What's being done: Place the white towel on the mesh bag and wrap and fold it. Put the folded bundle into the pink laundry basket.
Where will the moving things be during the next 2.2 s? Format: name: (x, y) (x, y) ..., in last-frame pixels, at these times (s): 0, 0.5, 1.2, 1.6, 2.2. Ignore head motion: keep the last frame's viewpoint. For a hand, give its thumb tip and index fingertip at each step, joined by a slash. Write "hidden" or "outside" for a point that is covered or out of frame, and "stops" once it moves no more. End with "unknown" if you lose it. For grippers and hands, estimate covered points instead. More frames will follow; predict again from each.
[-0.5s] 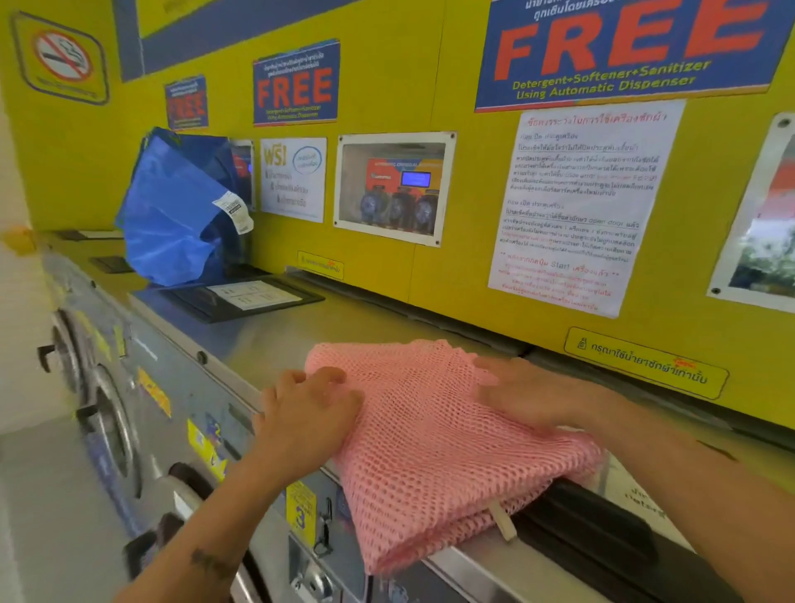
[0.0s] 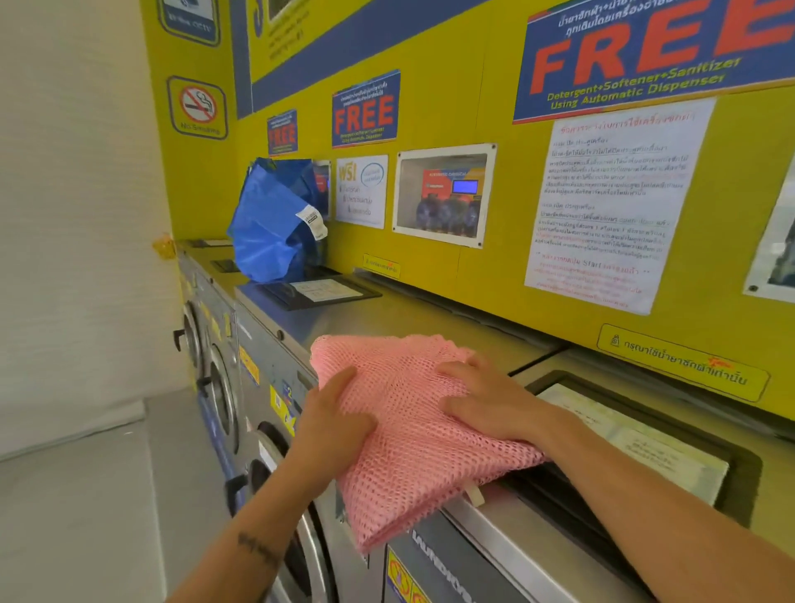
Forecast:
folded pink mesh laundry bag bundle: (410, 429) (341, 471) outside outside outside
left hand: (372, 419)/(357, 369) (282, 465)/(278, 397) outside outside outside
right hand: (435, 402)/(431, 366) (386, 429)/(362, 381) outside outside outside

